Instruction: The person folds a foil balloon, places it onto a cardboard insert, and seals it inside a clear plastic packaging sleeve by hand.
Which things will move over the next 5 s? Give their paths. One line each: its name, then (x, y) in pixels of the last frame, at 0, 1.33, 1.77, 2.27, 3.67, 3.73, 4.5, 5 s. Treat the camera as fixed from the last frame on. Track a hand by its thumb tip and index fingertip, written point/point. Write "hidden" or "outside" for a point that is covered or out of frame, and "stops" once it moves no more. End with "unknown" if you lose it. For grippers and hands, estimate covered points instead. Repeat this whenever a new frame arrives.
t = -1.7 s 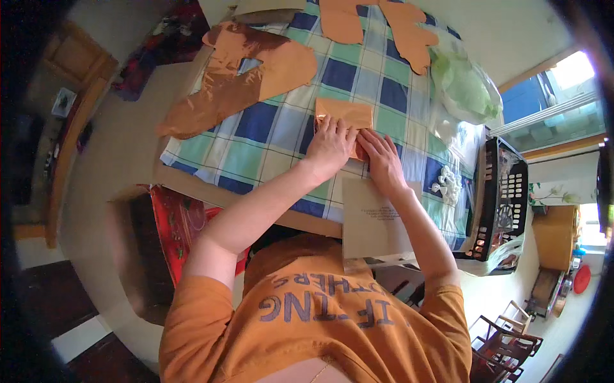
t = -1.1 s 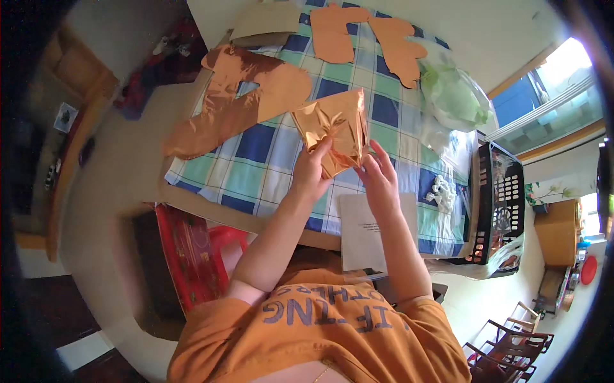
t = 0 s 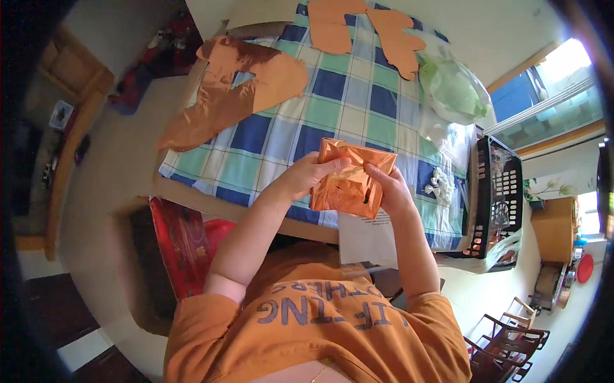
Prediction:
folded rose-gold foil balloon: (351, 178) (363, 154) (355, 145) (351, 144) (339, 139) stops
left hand: (346, 158)/(352, 160) (330, 138)/(340, 143) (339, 140)/(345, 139) (325, 144)/(337, 124) (310, 161)/(312, 153) (309, 161)/(311, 154) (314, 132)/(332, 118) (320, 134)/(323, 133)
right hand: (367, 167)/(363, 159) (386, 150)/(378, 145) (380, 150)/(373, 143) (372, 142)/(367, 130) (391, 192)/(390, 177) (390, 182)/(388, 167) (356, 147)/(340, 134) (348, 140)/(338, 131)

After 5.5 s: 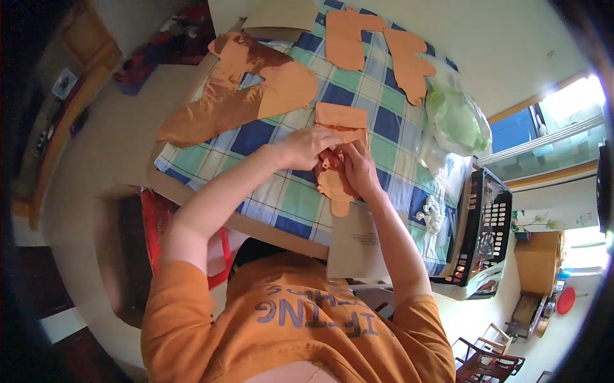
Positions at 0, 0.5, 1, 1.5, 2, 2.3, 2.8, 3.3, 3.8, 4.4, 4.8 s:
folded rose-gold foil balloon: (341, 151) (340, 153) (342, 153) (340, 154) (340, 154) (342, 156) (341, 155) (341, 155) (342, 154) (341, 133) (342, 133)
cardboard insert in clear plastic sleeve: (363, 243) (363, 243) (363, 243) (363, 243) (363, 243) (363, 243) (363, 243) (363, 243) (370, 245) (359, 197) (358, 198)
left hand: (324, 154)/(338, 144) (329, 147)/(336, 135) (329, 150)/(337, 139) (320, 155)/(328, 146) (321, 162)/(328, 145) (321, 159)/(328, 144) (329, 153)/(329, 145) (332, 159)/(328, 148) (331, 155)/(326, 147) (325, 150)/(324, 147) (331, 146)/(326, 141)
right hand: (348, 157)/(341, 148) (349, 158)/(342, 137) (351, 158)/(343, 135) (349, 159)/(339, 148) (350, 160)/(339, 151) (353, 190)/(345, 178) (357, 178)/(353, 154) (360, 193)/(356, 169) (379, 216)/(384, 209) (336, 182)/(335, 169) (333, 182)/(332, 165)

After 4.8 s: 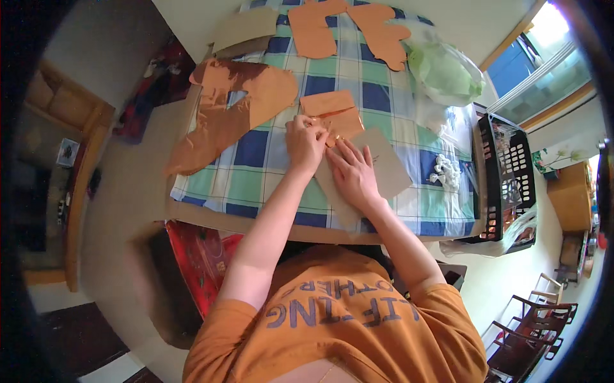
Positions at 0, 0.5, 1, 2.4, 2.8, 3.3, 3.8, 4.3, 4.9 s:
folded rose-gold foil balloon: (332, 118) (330, 118) (330, 115) (331, 112) (329, 113) (347, 148) (351, 160) (346, 165) (347, 172)
cardboard insert in clear plastic sleeve: (363, 175) (360, 175) (360, 175) (355, 173) (351, 173) (356, 175) (356, 176) (353, 179) (344, 184)
left hand: (325, 133)/(320, 130) (324, 135)/(312, 130) (324, 135)/(313, 131) (323, 138)/(313, 133) (320, 133)/(313, 127) (320, 149)/(323, 141) (317, 156)/(323, 151) (316, 149)/(319, 134) (308, 145)/(305, 146)
right hand: (337, 167)/(331, 151) (340, 167)/(334, 151) (339, 164)/(337, 145) (336, 176)/(333, 157) (333, 175)/(332, 155) (334, 175)/(333, 155) (405, 153)/(392, 145) (353, 162)/(352, 141) (350, 175)/(354, 152)

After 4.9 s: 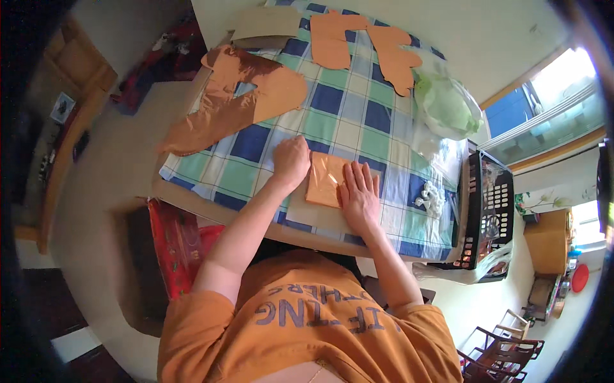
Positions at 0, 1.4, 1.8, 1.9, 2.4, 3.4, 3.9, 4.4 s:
left hand: (306, 150)/(302, 150) (340, 196)/(351, 180) (338, 202)/(348, 189) (339, 202)/(348, 190) (319, 173)/(318, 169) (318, 142)/(314, 142) (338, 160)/(335, 147) (338, 174)/(332, 148)
right hand: (341, 186)/(349, 164) (377, 161)/(370, 152) (378, 164)/(374, 155) (378, 163)/(375, 154) (343, 174)/(344, 153) (352, 176)/(347, 156) (349, 179)/(344, 161) (343, 176)/(343, 155)

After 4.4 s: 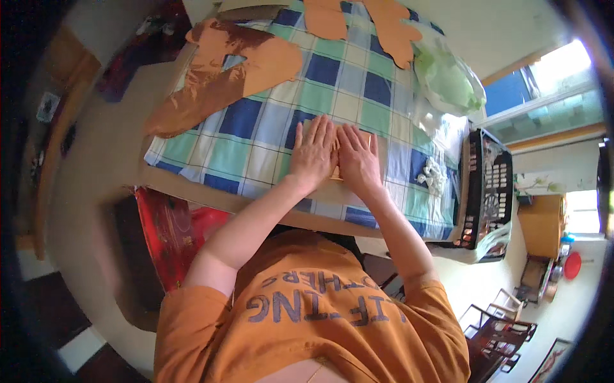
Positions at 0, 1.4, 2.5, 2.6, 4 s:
left hand: (336, 149)/(329, 122) (318, 118)/(315, 122) (327, 154)/(322, 123) (326, 155)/(321, 123) (312, 149)/(304, 150)
right hand: (341, 151)/(341, 129) (334, 151)/(331, 129) (353, 148)/(369, 127) (355, 147)/(372, 127) (327, 146)/(326, 127)

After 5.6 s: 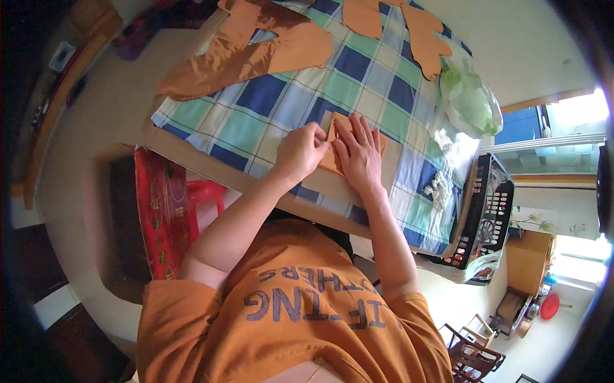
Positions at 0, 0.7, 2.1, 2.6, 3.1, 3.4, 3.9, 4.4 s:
left hand: (327, 140)/(321, 139) (320, 150)/(314, 152) (306, 151)/(320, 138) (314, 161)/(319, 151) (313, 164)/(322, 148) (311, 175)/(317, 161) (318, 180)/(322, 164) (322, 174)/(325, 157)

